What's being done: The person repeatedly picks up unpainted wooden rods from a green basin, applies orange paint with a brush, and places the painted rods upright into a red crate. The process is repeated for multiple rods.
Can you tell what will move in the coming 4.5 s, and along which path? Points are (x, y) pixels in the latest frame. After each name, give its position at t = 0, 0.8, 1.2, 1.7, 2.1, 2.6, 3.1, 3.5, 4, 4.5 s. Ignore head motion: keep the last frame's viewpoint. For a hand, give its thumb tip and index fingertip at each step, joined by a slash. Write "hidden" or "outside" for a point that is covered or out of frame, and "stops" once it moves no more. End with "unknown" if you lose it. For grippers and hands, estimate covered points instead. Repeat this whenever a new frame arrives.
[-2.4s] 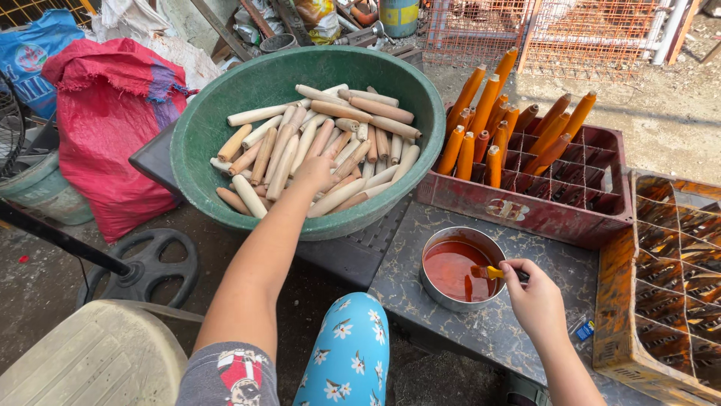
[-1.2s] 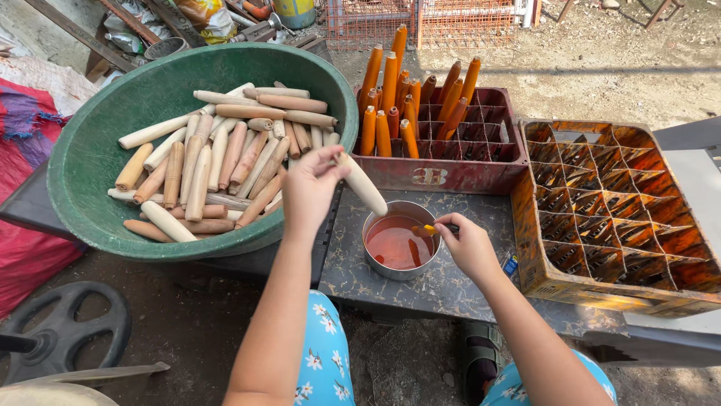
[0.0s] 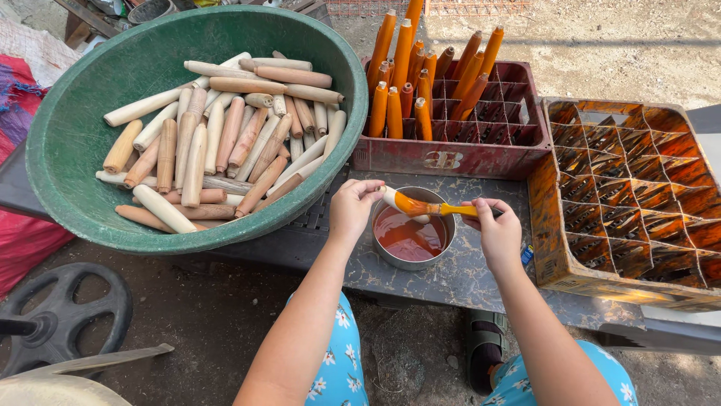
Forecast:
yellow-handled paintbrush: (446, 210) (457, 218) (451, 209) (454, 214) (445, 210) (441, 219) (434, 226) (442, 209) (435, 221) (445, 230)
left hand: (382, 192)/(383, 182) (379, 194)/(379, 180) (381, 195)/(381, 183) (381, 195)/(382, 187) (382, 197)/(383, 190) (380, 198)/(382, 190) (375, 191)/(371, 188) (370, 189)/(363, 190) (372, 195)/(366, 194) (378, 197)/(378, 189)
right hand: (481, 198)/(473, 201) (466, 210)/(470, 211) (480, 199)/(472, 202) (473, 204)/(470, 208) (463, 201)/(458, 203) (448, 212)/(452, 213) (441, 218)/(445, 219) (470, 199)/(464, 201) (443, 214)/(447, 215) (450, 217)/(455, 218)

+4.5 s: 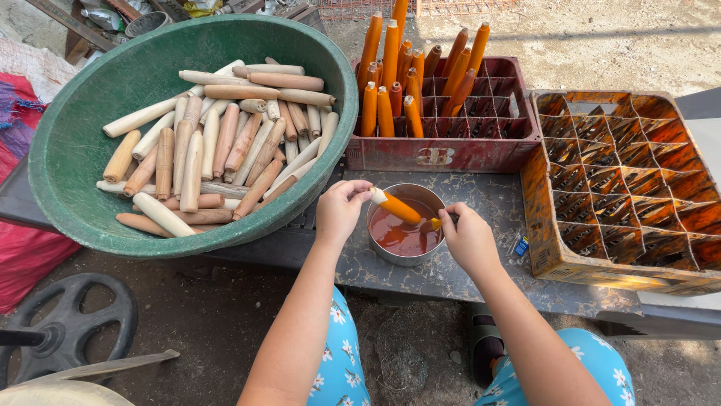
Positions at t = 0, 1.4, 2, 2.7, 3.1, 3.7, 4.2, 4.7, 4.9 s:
yellow-handled paintbrush: (436, 223) (446, 206) (438, 194) (444, 210) (439, 217) (439, 198) (444, 195) (446, 196) (439, 201)
right hand: (441, 211)/(446, 211) (474, 190)/(468, 195) (481, 187)/(470, 191) (462, 195)/(459, 201) (448, 206)/(451, 208) (481, 190)/(471, 194) (488, 185)/(478, 191) (486, 185)/(476, 191) (478, 188)/(469, 193)

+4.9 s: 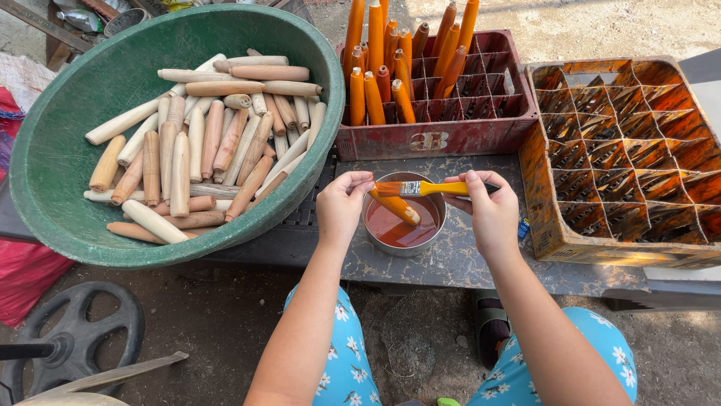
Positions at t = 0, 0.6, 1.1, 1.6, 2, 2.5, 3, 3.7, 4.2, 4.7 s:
yellow-handled paintbrush: (433, 188) (443, 210) (443, 200) (433, 211) (443, 199) (445, 187) (446, 192) (443, 214) (444, 204) (439, 200)
left hand: (370, 183)/(369, 174) (361, 183)/(360, 175) (363, 185)/(362, 176) (363, 183)/(362, 174) (360, 188)/(362, 172) (372, 192)/(365, 158) (374, 191)/(366, 156) (367, 190)/(351, 153) (379, 175)/(358, 141) (358, 192)/(345, 148)
right hand: (472, 172)/(463, 179) (455, 197)/(457, 201) (453, 188)/(454, 192) (439, 196)/(443, 200) (452, 188)/(455, 190) (488, 174)/(477, 179) (486, 174)/(477, 181) (460, 193)/(459, 200) (452, 197)/(456, 197) (461, 185)/(456, 190)

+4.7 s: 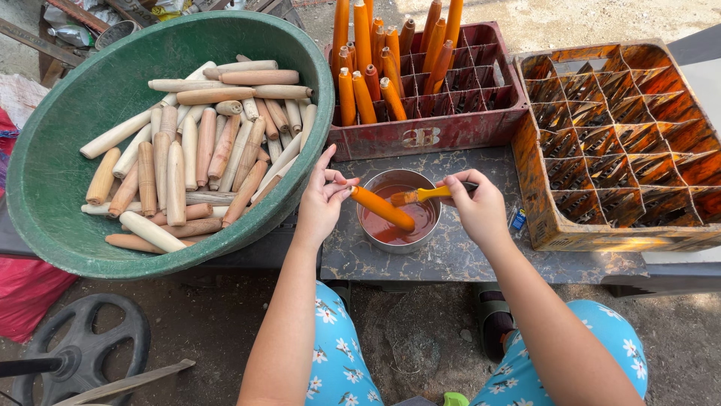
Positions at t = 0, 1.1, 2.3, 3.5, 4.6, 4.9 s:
yellow-handled paintbrush: (429, 194) (426, 215) (435, 207) (441, 200) (430, 209) (424, 220)
wooden rod: (382, 209) (392, 206) (394, 198) (396, 172) (387, 177) (382, 189)
left hand: (349, 190)/(333, 146) (365, 188)/(343, 147) (369, 182)/(373, 173) (364, 143)/(382, 138) (364, 151)/(374, 148) (364, 161)/(372, 158)
right hand: (450, 178)/(446, 183) (428, 207)/(434, 207) (438, 197)/(443, 197) (472, 187)/(461, 191) (442, 220)/(437, 209) (434, 237)/(432, 227)

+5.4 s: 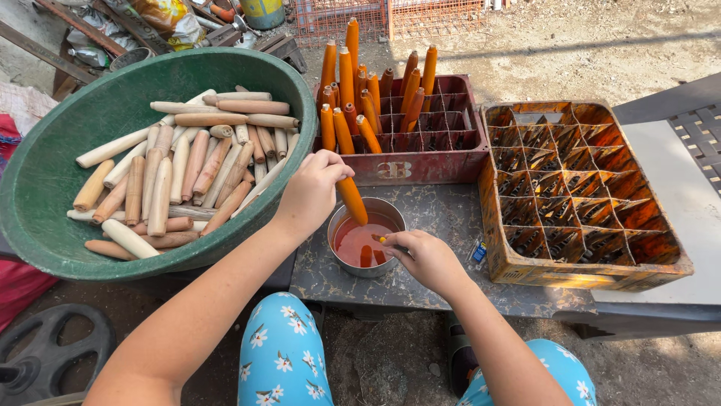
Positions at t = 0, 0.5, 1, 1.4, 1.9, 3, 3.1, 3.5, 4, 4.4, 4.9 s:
yellow-handled paintbrush: (384, 240) (383, 232) (388, 224) (383, 221) (377, 217) (375, 216) (377, 215) (376, 233) (405, 210) (399, 210) (396, 233)
wooden rod: (351, 198) (384, 129) (446, 42) (434, 64) (422, 86) stops
wooden rod: (160, 196) (160, 196) (160, 196) (160, 196) (160, 196) (160, 158) (148, 156) (263, 153) (350, 218) stops
left hand: (340, 182)/(350, 179) (367, 92)/(374, 93) outside (440, 63)/(442, 65) (370, 72)/(376, 58) (171, 167)/(166, 159) (162, 147)/(157, 153) (255, 143)/(233, 119) (343, 196)/(334, 185) (336, 191)/(333, 189) (338, 193)/(334, 191)
right hand: (390, 253)/(389, 244) (389, 247)/(386, 237) (389, 241)/(387, 234) (391, 241)/(385, 228) (384, 233)/(381, 223) (381, 229)/(380, 219) (384, 224)/(383, 214) (379, 247)/(377, 240) (438, 197)/(430, 201) (435, 203)/(425, 207) (407, 219)/(409, 224)

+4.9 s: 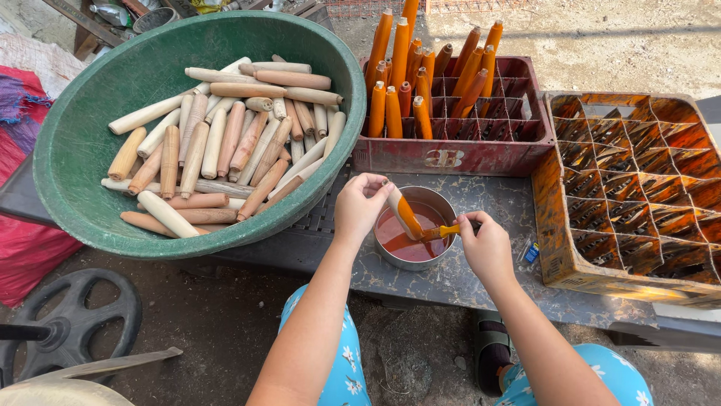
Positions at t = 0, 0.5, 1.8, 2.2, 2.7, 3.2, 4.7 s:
yellow-handled paintbrush: (446, 231) (453, 216) (448, 232) (454, 227) (451, 224) (467, 199) (445, 227)
left hand: (390, 186)/(385, 182) (390, 188)/(391, 175) (390, 189)/(392, 181) (391, 189)/(394, 181) (397, 188)/(401, 181) (394, 189)/(399, 182) (378, 185)/(383, 177)
right hand: (461, 219)/(460, 223) (466, 209)/(468, 210) (462, 218)/(464, 223) (474, 212)/(474, 216) (460, 212)/(465, 214) (516, 191)/(504, 194) (452, 219)/(456, 220)

